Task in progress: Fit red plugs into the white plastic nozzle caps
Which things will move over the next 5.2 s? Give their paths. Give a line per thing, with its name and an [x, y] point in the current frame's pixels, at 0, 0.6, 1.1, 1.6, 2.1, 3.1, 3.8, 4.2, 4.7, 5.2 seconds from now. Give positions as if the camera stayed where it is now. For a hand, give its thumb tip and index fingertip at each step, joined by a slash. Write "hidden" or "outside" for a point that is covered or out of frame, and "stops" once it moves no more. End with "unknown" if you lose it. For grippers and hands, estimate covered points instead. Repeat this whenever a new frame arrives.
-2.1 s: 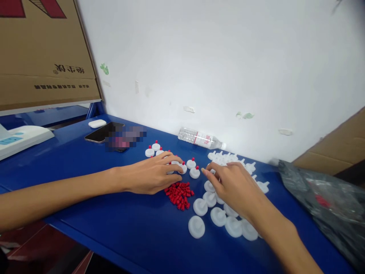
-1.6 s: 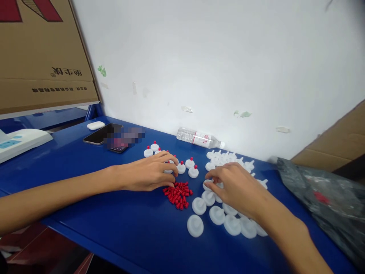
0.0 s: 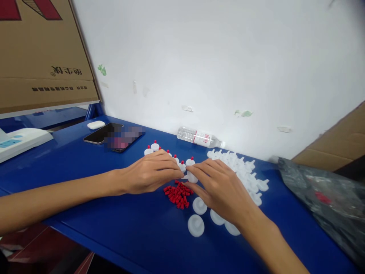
white plastic nozzle cap: [192, 177] [189, 177] [188, 180] [185, 179] [185, 178] [163, 175] hidden hidden [164, 176] [164, 176]
white plastic nozzle cap: hidden hidden hidden hidden hidden [220, 195] [221, 194] [218, 187] [213, 182] [212, 172]
small red plug: hidden hidden hidden hidden hidden hidden hidden [176, 178] [177, 170] [179, 168]
left hand: [174, 178]/[184, 179] [176, 175]/[183, 175] [176, 177]/[173, 186] [175, 176]/[172, 186] [177, 175]/[180, 174] [172, 174]/[174, 174] [177, 182]/[178, 184] [175, 179]/[178, 179] [175, 172]/[180, 173] [176, 172]/[182, 170]
right hand: [188, 182]/[187, 170] [182, 182]/[187, 171] [184, 181]/[186, 171] [182, 181]/[183, 170] [180, 182]/[183, 169] [212, 166]/[224, 181] [223, 201]/[217, 191] [217, 187]/[216, 182] [210, 176]/[210, 175] [209, 177]/[205, 166]

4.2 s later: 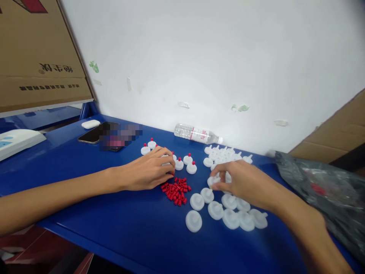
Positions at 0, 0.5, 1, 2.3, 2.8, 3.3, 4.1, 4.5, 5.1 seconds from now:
white plastic nozzle cap: [214, 182] [210, 178] [208, 168] [183, 167] [170, 174] hidden hidden hidden [168, 173]
small red plug: [173, 175] [173, 167] [175, 165] [173, 165] hidden hidden hidden hidden hidden
small red plug: hidden hidden hidden hidden hidden hidden hidden [177, 178] [176, 168]
left hand: [172, 175]/[174, 176] [171, 169]/[176, 170] [172, 168]/[178, 167] [170, 168]/[177, 166] [169, 171]/[171, 172] [174, 178]/[179, 178] [173, 180]/[174, 180] [174, 178]/[179, 178] [173, 170]/[181, 167]
right hand: [214, 182]/[212, 178] [207, 172]/[207, 171] [206, 173]/[202, 162] [181, 177]/[181, 169] [204, 158]/[202, 160] [204, 164]/[203, 161] [207, 166]/[203, 162] [205, 168]/[201, 165] [205, 167]/[199, 156]

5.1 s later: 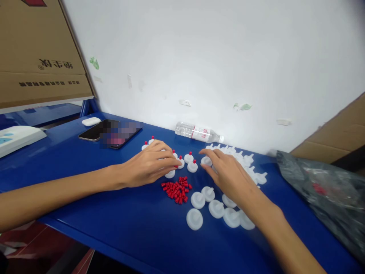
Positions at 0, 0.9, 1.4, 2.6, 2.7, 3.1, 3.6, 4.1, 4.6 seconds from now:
white plastic nozzle cap: [206, 162] [188, 168] [184, 171] [190, 172] [190, 173] [190, 170] [190, 175] stops
small red plug: [177, 166] [177, 165] hidden [191, 167] [192, 168] [193, 165] [192, 170] stops
small red plug: hidden hidden hidden hidden hidden hidden hidden [166, 183] [167, 176]
left hand: [174, 168]/[183, 166] [173, 165]/[182, 162] [170, 166]/[175, 170] [170, 175]/[174, 178] [170, 173]/[175, 175] [170, 177]/[173, 180] [165, 183]/[164, 183] [163, 186]/[160, 185] [167, 177]/[166, 177]
right hand: [207, 165]/[200, 154] [185, 174]/[178, 158] [185, 174]/[173, 163] [192, 168]/[191, 169] [192, 169]/[191, 170] [196, 167]/[195, 169] [199, 164]/[199, 167] [214, 200]/[203, 185] [208, 190]/[206, 185]

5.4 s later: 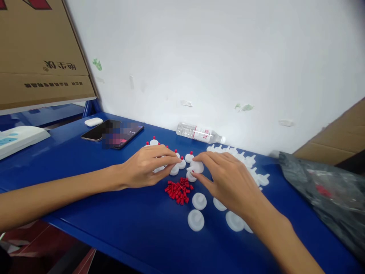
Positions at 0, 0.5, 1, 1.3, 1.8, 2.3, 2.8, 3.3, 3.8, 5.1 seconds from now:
white plastic nozzle cap: [196, 167] [193, 168] [191, 172] [192, 168] [219, 159] [205, 171] stops
white plastic nozzle cap: hidden hidden hidden hidden [219, 177] [218, 176] [218, 176] [218, 176] [217, 172] [211, 159]
small red plug: hidden hidden hidden [180, 168] [211, 154] [208, 165] stops
left hand: [174, 166]/[182, 164] [175, 169]/[186, 169] [168, 167]/[185, 171] [172, 167]/[186, 168] [156, 154]/[184, 156] [158, 156]/[184, 161] [157, 159]/[183, 167] [157, 160]/[182, 169] [158, 160]/[183, 171] [172, 182]/[174, 184]
right hand: [196, 172]/[195, 162] [191, 174]/[189, 161] [186, 181]/[182, 169] [189, 175]/[184, 163] [213, 156]/[213, 155] [207, 165]/[207, 164] [215, 170]/[219, 168] [215, 177]/[216, 171] [216, 172]/[217, 170] [212, 160]/[209, 152]

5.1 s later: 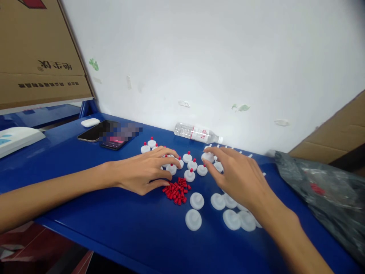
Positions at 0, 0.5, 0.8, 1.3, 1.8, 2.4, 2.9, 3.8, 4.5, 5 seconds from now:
white plastic nozzle cap: [208, 158] [206, 157] [200, 162] [191, 170] [188, 173] [204, 154] [213, 156] [200, 160] stops
white plastic nozzle cap: hidden hidden hidden hidden hidden hidden hidden [217, 168] [194, 165] [188, 168]
small red plug: [171, 183] [172, 170] [173, 170] [174, 169] [176, 168] [194, 155] [208, 153] [203, 155] stops
left hand: [169, 182]/[171, 184] [171, 173]/[176, 174] [168, 164]/[182, 164] [170, 168]/[181, 169] [171, 168]/[180, 168] [174, 171]/[180, 168] [173, 179]/[176, 181] [173, 176]/[178, 178] [171, 166]/[181, 166] [171, 166]/[181, 166]
right hand: [208, 160]/[206, 151] [204, 160]/[203, 150] [197, 166]/[196, 156] [186, 176]/[188, 161] [179, 180]/[184, 170] [200, 159]/[199, 150] [210, 155]/[209, 154] [216, 168]/[217, 164] [193, 168]/[190, 157] [188, 171]/[184, 162]

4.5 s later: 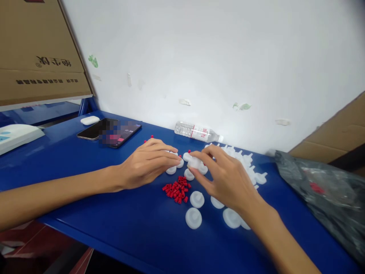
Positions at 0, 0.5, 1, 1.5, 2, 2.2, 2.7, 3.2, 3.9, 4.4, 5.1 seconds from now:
white plastic nozzle cap: [195, 164] [189, 167] [185, 169] [181, 170] [179, 171] [181, 174] [207, 159] [203, 174] [201, 173] stops
small red plug: hidden hidden [175, 164] hidden hidden hidden [196, 160] [202, 167] stops
left hand: [172, 165]/[182, 165] [172, 165]/[182, 165] [171, 165]/[180, 165] [167, 169]/[169, 178] [168, 170]/[164, 181] [170, 171]/[168, 182] [177, 177]/[187, 176] [178, 184]/[190, 181] [177, 184]/[187, 183] [177, 181]/[184, 182] [176, 180]/[181, 181]
right hand: [194, 167]/[192, 156] [189, 170]/[186, 161] [186, 174]/[184, 165] [184, 177]/[179, 169] [182, 179]/[178, 168] [185, 178]/[179, 170] [208, 160]/[204, 157] [204, 168]/[206, 171] [194, 165]/[202, 180] [215, 152]/[217, 158] [218, 164]/[218, 161]

